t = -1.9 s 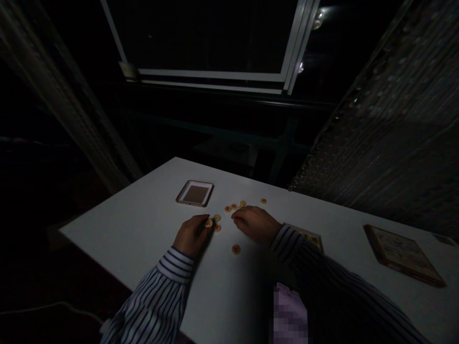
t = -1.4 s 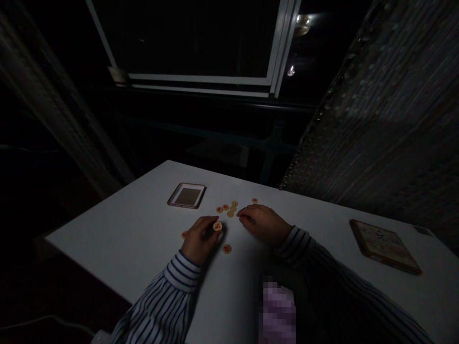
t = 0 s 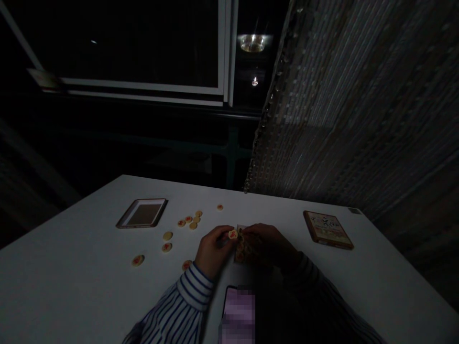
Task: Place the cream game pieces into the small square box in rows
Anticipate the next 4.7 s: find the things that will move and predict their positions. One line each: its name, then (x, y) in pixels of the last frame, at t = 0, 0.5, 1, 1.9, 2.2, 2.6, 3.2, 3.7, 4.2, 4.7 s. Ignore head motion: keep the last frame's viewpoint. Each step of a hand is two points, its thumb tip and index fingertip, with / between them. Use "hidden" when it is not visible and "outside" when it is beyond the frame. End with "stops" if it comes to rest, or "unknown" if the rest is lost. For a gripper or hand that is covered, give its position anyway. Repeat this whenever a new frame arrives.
cream round game piece with red character: (233, 234) (239, 241) stops
left hand: (235, 239)/(235, 230) (240, 247)/(239, 238) (240, 249)/(240, 240) (236, 240)/(238, 238) (237, 242)/(237, 240) stops
right hand: (248, 237)/(243, 236) (248, 248)/(243, 242) unknown

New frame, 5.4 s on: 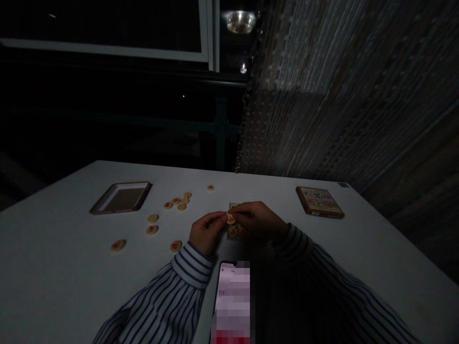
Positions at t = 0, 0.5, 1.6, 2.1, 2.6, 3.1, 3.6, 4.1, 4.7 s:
cream round game piece with red character: (231, 219) (230, 219) (229, 216) (230, 218) (230, 216) (231, 218) (229, 216) (228, 214) (241, 215)
right hand: (234, 217)/(226, 216) (235, 216)/(231, 215) (233, 215)/(230, 212) (234, 215)/(229, 214) (232, 220)/(229, 214) (234, 214)/(228, 214) (233, 213)/(226, 211) (230, 220)/(225, 210) (243, 219)/(239, 214)

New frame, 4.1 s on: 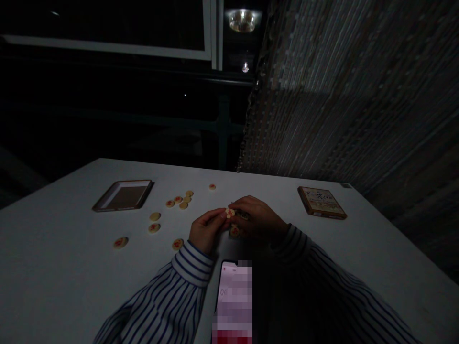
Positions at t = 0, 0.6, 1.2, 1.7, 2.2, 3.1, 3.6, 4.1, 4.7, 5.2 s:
cream round game piece with red character: (230, 213) (243, 214) (244, 220) (244, 222) (244, 223) (244, 223) hidden hidden hidden hidden
left hand: (226, 215)/(226, 210) (228, 217)/(227, 215) (228, 218)/(227, 215) (228, 218)/(227, 216) (228, 218)/(228, 216) (226, 217)/(225, 214) (202, 214)/(203, 210) (141, 205)/(143, 201) (139, 213)/(146, 206) (138, 212)/(145, 204)
right hand: (232, 219)/(227, 210) (245, 218)/(241, 213) (248, 223)/(245, 221) (248, 223)/(247, 224) (249, 224)/(245, 225) (248, 213)/(245, 214) (239, 207)/(234, 207) (193, 209)/(191, 209) (154, 215)/(149, 214) (148, 218)/(150, 219)

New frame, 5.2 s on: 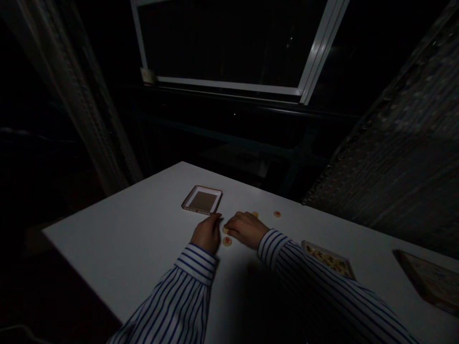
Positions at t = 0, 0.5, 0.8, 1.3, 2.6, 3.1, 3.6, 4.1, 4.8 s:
cream round game piece with red character: (226, 229) (228, 219) (228, 219) (226, 224) stops
cream round game piece with red character: hidden hidden hidden hidden hidden (254, 223) (256, 221) (257, 225) (255, 235)
left hand: (219, 222)/(222, 215) (223, 223)/(225, 215) (230, 224)/(229, 215) (228, 225)/(228, 222) (256, 231)/(253, 230) (259, 226)/(258, 226) (256, 218)/(256, 218) (250, 217)/(250, 218) (242, 215)/(242, 212)
right hand: (228, 232)/(226, 232) (231, 220)/(228, 224) (232, 217)/(228, 221) (245, 212)/(240, 216) (269, 222)/(265, 222) (271, 221)/(267, 222) (263, 224)/(257, 217) (259, 226)/(257, 224) (256, 227)/(259, 225)

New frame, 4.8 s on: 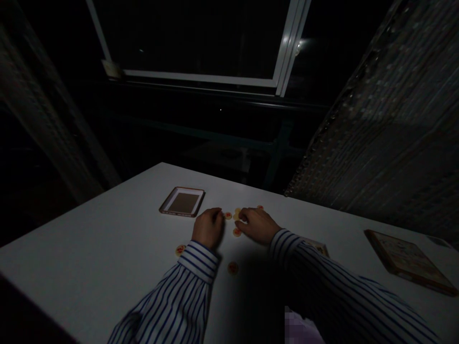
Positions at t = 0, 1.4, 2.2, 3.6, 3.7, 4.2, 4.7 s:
cream round game piece with red character: (237, 217) (234, 216) (237, 219) (307, 258) (311, 257) (312, 257) (315, 261)
left hand: (222, 213)/(223, 210) (231, 215)/(232, 211) (236, 217)/(237, 216) (309, 256)/(308, 252) (313, 255)/(312, 252) (313, 256)/(308, 250) (318, 260)/(311, 255)
right hand: (237, 224)/(241, 221) (236, 212)/(232, 216) (248, 217)/(245, 220) (331, 264)/(319, 261) (331, 263)/(319, 260) (327, 262)/(317, 257) (325, 266)/(315, 258)

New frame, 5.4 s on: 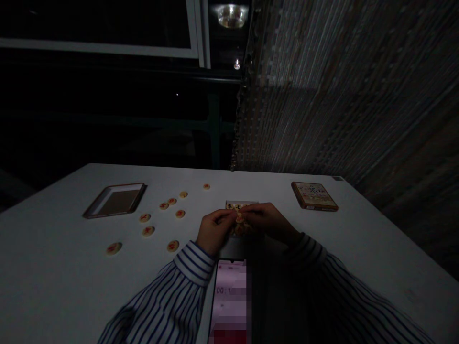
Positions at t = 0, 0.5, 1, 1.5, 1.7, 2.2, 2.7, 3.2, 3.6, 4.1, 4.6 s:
cream round game piece with red character: (239, 218) (238, 217) (237, 214) (239, 214) (238, 214) (239, 215) (238, 213) (243, 208) (248, 211) (248, 218) (248, 219)
left hand: (238, 215)/(237, 214) (237, 215)/(237, 213) (235, 213)/(235, 210) (235, 214)/(235, 211) (235, 214)/(235, 212) (237, 216)/(238, 212) (234, 213)/(235, 210) (223, 208)/(224, 205) (224, 211)/(224, 207) stops
right hand: (243, 215)/(236, 215) (243, 215)/(237, 212) (243, 214)/(239, 211) (244, 213)/(241, 211) (243, 213)/(240, 212) (242, 214)/(241, 213) (241, 219)/(236, 209) (248, 215)/(244, 205) (252, 215)/(248, 209) (251, 220)/(248, 216) (252, 222)/(249, 218)

